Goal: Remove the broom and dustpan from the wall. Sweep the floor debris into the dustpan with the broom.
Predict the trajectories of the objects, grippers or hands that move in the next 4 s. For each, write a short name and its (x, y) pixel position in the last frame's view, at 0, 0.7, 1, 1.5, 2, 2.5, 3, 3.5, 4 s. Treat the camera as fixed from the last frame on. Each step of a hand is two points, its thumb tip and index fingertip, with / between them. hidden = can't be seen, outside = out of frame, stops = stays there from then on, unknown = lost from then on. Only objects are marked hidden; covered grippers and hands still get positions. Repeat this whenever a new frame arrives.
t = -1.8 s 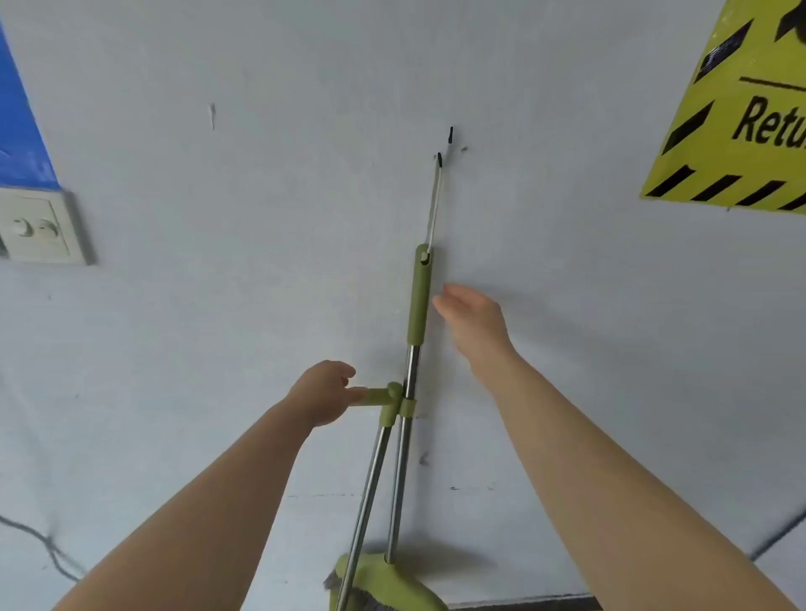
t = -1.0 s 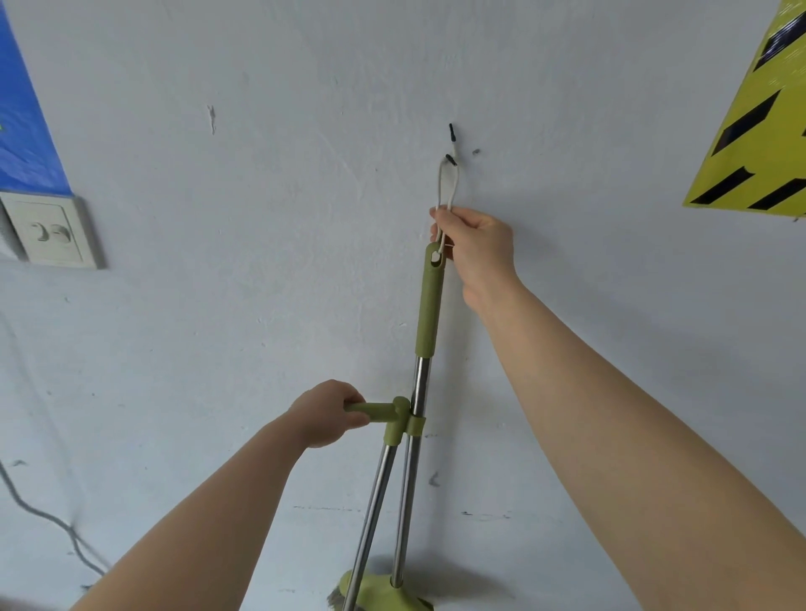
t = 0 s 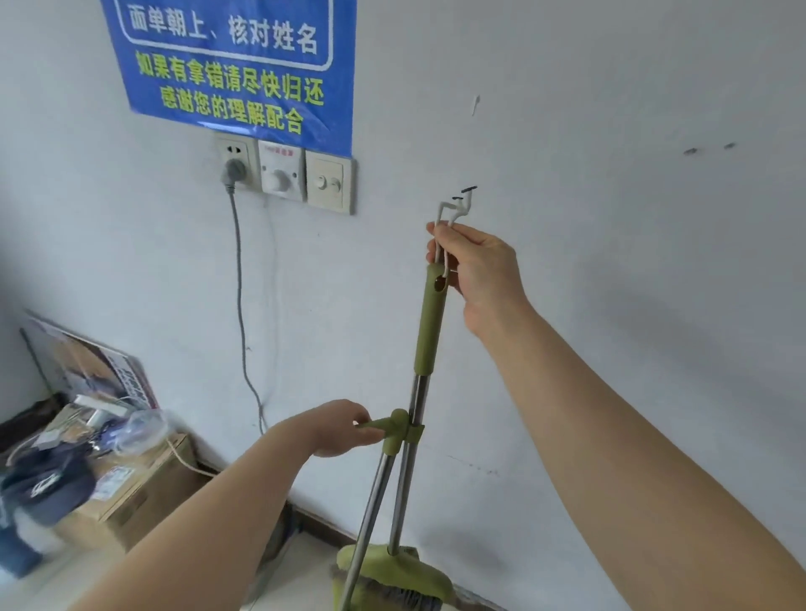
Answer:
green broom: (411, 447) (185, 549) outside outside outside outside outside outside outside
green long-handled dustpan: (365, 542) outside outside outside outside outside outside outside outside
left hand: (382, 429)/(366, 435) (137, 562)/(114, 592) outside outside outside outside outside outside unknown
right hand: (434, 232)/(425, 236) (170, 397)/(151, 439) outside outside outside outside outside outside outside

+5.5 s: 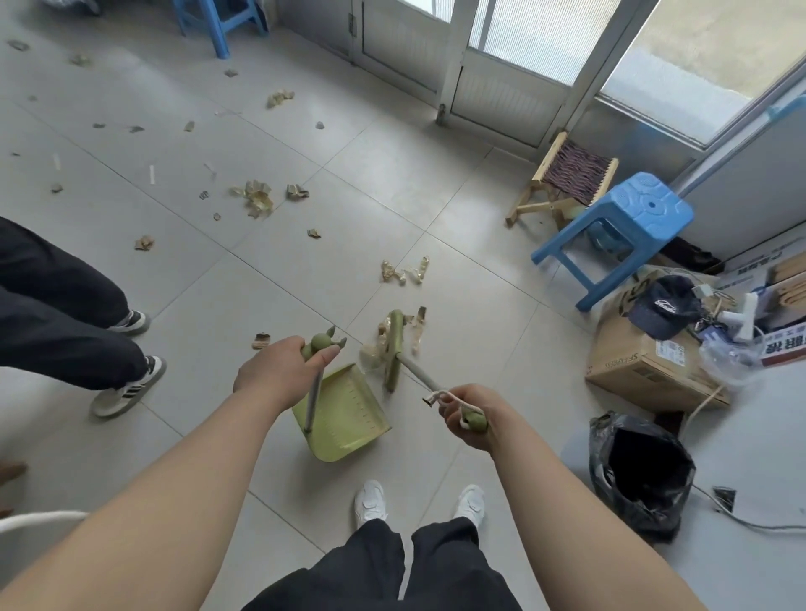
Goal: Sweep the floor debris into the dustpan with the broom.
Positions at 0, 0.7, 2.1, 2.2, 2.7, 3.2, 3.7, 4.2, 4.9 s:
green broom: (405, 362) (495, 327) (408, 295) (403, 312) (375, 413) (297, 363) (356, 307) (396, 271) (433, 190)
green long-handled dustpan: (340, 412) (380, 379) (309, 339) (299, 355) (241, 424) (192, 433) (230, 393) (314, 306) (343, 229)
long twisted strip of tape: (384, 340) (414, 309) (367, 289) (360, 301) (331, 330) (319, 310) (305, 297) (352, 251) (352, 251)
curled tape scraps: (404, 271) (404, 271) (404, 271) (404, 271) (404, 271) (404, 271) (404, 271) (404, 271) (399, 193)
left hand: (336, 342)/(301, 369) (351, 293)/(322, 328) (275, 263)/(246, 300) (265, 274)/(237, 312) (204, 326)/(176, 365) (169, 346)/(140, 380) (206, 305)/(177, 344) (265, 231)/(243, 269) (311, 161)/(289, 197)
right hand: (445, 404)/(438, 401) (489, 376)/(498, 374) (421, 309)/(432, 319) (415, 344)/(424, 348) (372, 428)/(380, 425) (315, 369)/(331, 369) (393, 349)/(406, 351) (410, 275)/(412, 268) (452, 212)/(459, 204)

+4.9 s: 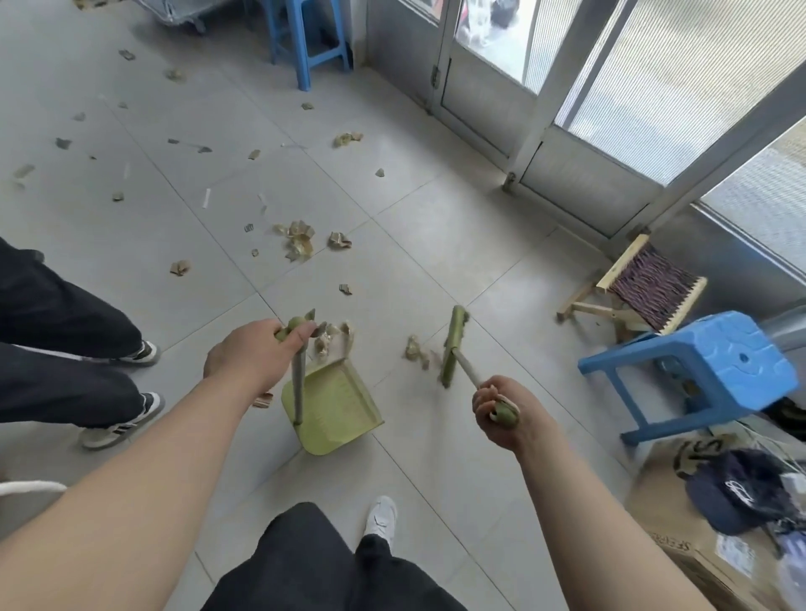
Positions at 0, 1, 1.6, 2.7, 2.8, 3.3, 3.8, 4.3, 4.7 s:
green broom: (460, 358) (375, 256) (361, 295) (314, 396) (311, 369) (316, 259) (372, 248) (353, 206) (355, 147)
green long-handled dustpan: (330, 406) (322, 308) (357, 395) (351, 497) (348, 461) (348, 341) (351, 296) (344, 260) (324, 232)
long twisted strip of tape: (330, 338) (341, 261) (375, 310) (321, 364) (328, 347) (356, 263) (360, 248) (380, 232) (380, 232)
curled tape scraps: (417, 352) (364, 291) (358, 306) hidden hidden hidden hidden hidden hidden
small crumpled tape wad: (339, 241) (339, 241) (339, 241) (339, 241) (339, 241) (339, 241) (339, 241) (339, 241) (326, 174)
left hand: (310, 318)/(276, 352) (288, 234)/(265, 275) (267, 353)/(268, 409) (255, 523)/(290, 574) (256, 484)/(289, 533) (256, 347)/(278, 391) (271, 266)/(281, 313) (273, 225)/(276, 267) (261, 176)/(254, 217)
right hand: (478, 392)/(488, 388) (412, 274)/(423, 270) (412, 283)/(423, 275) (338, 347)/(336, 341) (333, 317)/(332, 312) (350, 229)/(348, 224) (401, 207)/(401, 211) (387, 196)/(383, 197) (405, 148)/(405, 143)

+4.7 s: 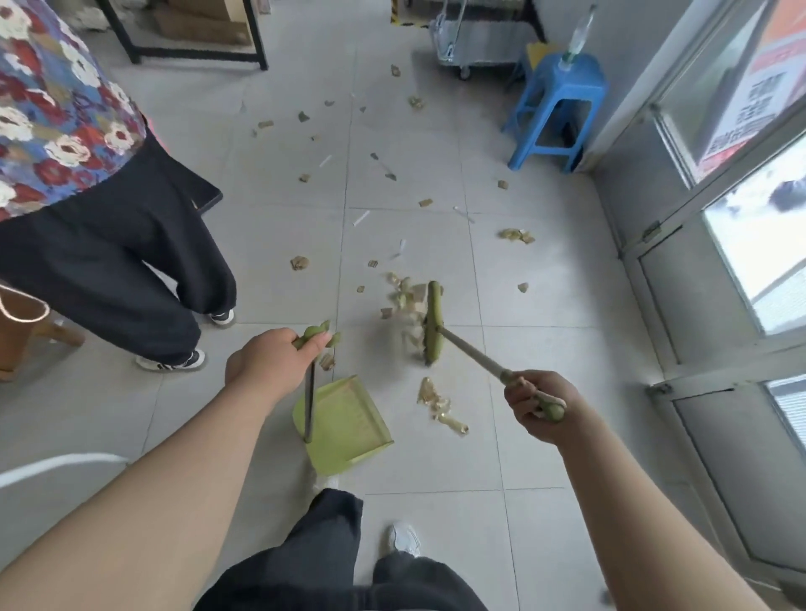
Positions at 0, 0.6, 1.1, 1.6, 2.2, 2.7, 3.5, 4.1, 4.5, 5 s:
green broom: (453, 339) (467, 405) (422, 346) (417, 280) (340, 311) (394, 278) (499, 233) (479, 216) (489, 181) (600, 210)
green long-handled dustpan: (341, 425) (317, 359) (303, 355) (305, 361) (309, 381) (340, 338) (413, 280) (424, 216) (422, 176) (498, 153)
long twisted strip of tape: (438, 406) (417, 383) (400, 332) (380, 280) (392, 259) (400, 262) (448, 235) (438, 226) (421, 205) hidden
large crumpled tape wad: (405, 296) (405, 296) (405, 296) (391, 259) (400, 251) (400, 251) (455, 204) (442, 178) (434, 152) hidden
small crumpled tape wad: (412, 335) (409, 307) (409, 307) hidden hidden hidden hidden hidden hidden hidden
left hand: (323, 328)/(289, 361) (334, 281)/(296, 302) (307, 276)/(272, 302) (288, 278)/(265, 304) (257, 296)/(234, 336) (300, 271)/(278, 308) (397, 209)/(369, 240) (409, 151)/(381, 176) (430, 119)/(399, 140) (499, 108)/(471, 126)
right hand: (509, 378)/(510, 377) (489, 424)/(485, 411) (436, 347)/(435, 336) (438, 303)/(439, 296) (387, 308)/(388, 302) (431, 270)/(429, 269) (534, 256)/(539, 251) (495, 232)/(498, 223) (514, 209)/(520, 206) (612, 225)/(613, 215)

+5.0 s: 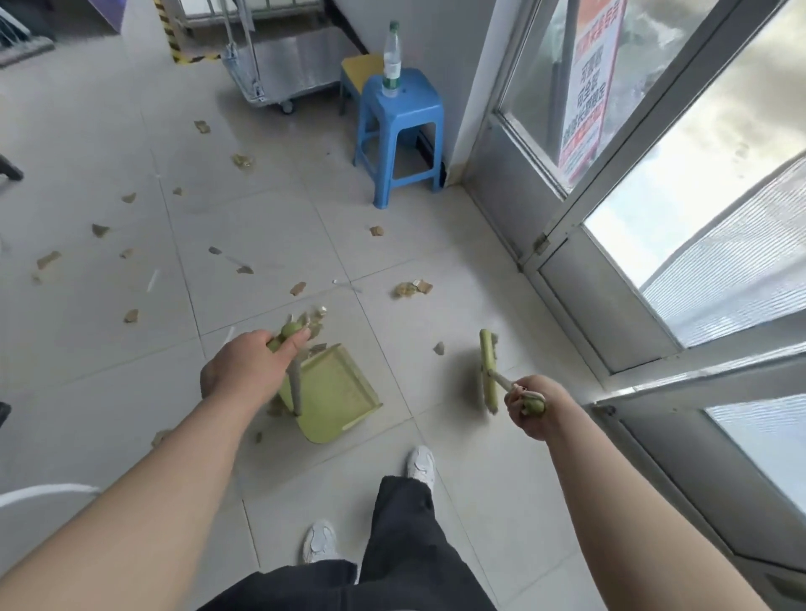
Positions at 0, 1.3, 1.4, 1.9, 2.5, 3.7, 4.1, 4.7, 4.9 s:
green broom: (494, 375) (476, 232) (463, 236) (381, 225) (417, 149) (351, 196) (382, 234) (351, 212) (372, 173)
green long-handled dustpan: (329, 392) (381, 260) (368, 251) (310, 231) (341, 195) (340, 244) (330, 305) (331, 287) (332, 241)
crinkled brown tape piece: (412, 289) (417, 265) (417, 264) (354, 274) (319, 297) (319, 297) (319, 297) (319, 297) hidden
left hand: (305, 325)/(273, 365) (343, 204)/(324, 237) (329, 195)/(310, 227) (277, 176)/(258, 212) (290, 142)/(280, 179) (262, 208)/(272, 252) (247, 265)/(253, 317) (256, 241)/(262, 291) (259, 198)/(262, 243)
right hand: (514, 392)/(512, 387) (494, 249)/(489, 242) (479, 246)/(474, 238) (399, 244)/(398, 236) (447, 159)/(443, 159) (394, 187)/(392, 185) (399, 224)/(396, 221) (388, 204)/(384, 202) (398, 166)/(395, 168)

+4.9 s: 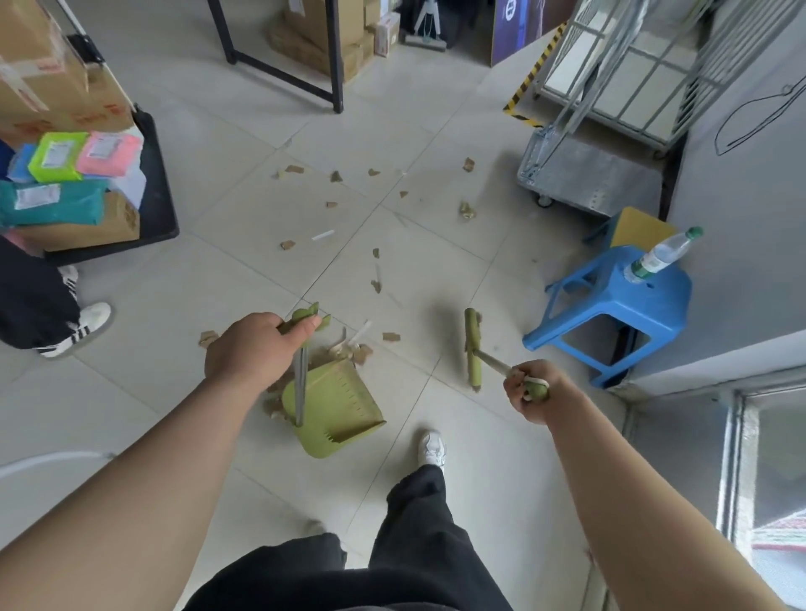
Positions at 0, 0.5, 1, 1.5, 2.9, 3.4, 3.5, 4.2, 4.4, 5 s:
green broom: (484, 357) (514, 297) (485, 248) (475, 218) (564, 141) (559, 111) (553, 109) (470, 84) (485, 71) (524, 50)
green long-handled dustpan: (331, 406) (429, 313) (428, 283) (409, 221) (530, 128) (501, 100) (492, 93) (439, 64) (443, 55) (482, 38)
crumpled yellowish tape ball: (466, 210) (466, 210) (466, 210) (466, 210) (466, 210) (506, 98) (500, 98) (439, 78) (431, 79) hidden
left hand: (315, 311)/(274, 349) (393, 246)/(365, 282) (397, 214)/(372, 251) (380, 167)/(356, 195) (499, 80)/(484, 100) (479, 61)/(465, 80) (468, 58)/(456, 75) (418, 30)/(406, 47) (425, 20)/(412, 39) (449, 8)/(445, 30)
right hand: (514, 378)/(509, 375) (524, 298)/(522, 294) (522, 265)/(521, 263) (488, 233)/(484, 227) (574, 153)/(575, 147) (573, 125)/(576, 118) (565, 120)/(566, 112) (493, 90)/(489, 90) (510, 77)/(508, 78) (530, 47)/(529, 39)

